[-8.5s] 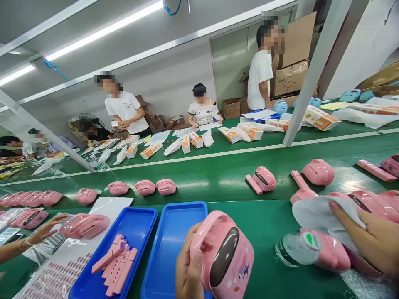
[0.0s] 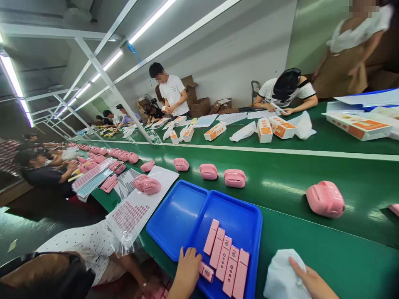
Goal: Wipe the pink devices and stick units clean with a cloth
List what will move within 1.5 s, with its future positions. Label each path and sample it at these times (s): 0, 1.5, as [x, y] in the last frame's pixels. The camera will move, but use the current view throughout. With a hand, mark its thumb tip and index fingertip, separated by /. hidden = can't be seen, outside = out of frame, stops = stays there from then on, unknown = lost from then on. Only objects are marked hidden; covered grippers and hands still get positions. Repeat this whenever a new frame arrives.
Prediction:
white cloth: [286, 276] [372, 257]
pink stick unit: [206, 272] outside
left hand: [195, 270]/[202, 262] [326, 266]/outside
right hand: [287, 257]/[289, 271] outside/[349, 266]

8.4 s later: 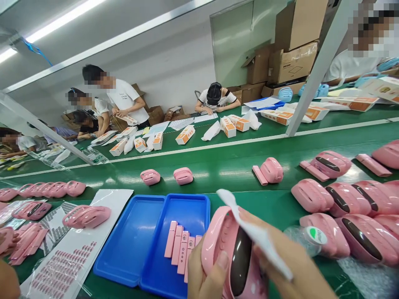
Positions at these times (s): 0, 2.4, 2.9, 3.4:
white cloth: [256, 233] [269, 219] [265, 227] [246, 216]
pink speaker device with handle: [232, 256] hidden hidden [221, 244]
right hand: [258, 252]/[242, 224] [251, 248]/[256, 213] [212, 241]/[213, 223] [241, 235]/[225, 214]

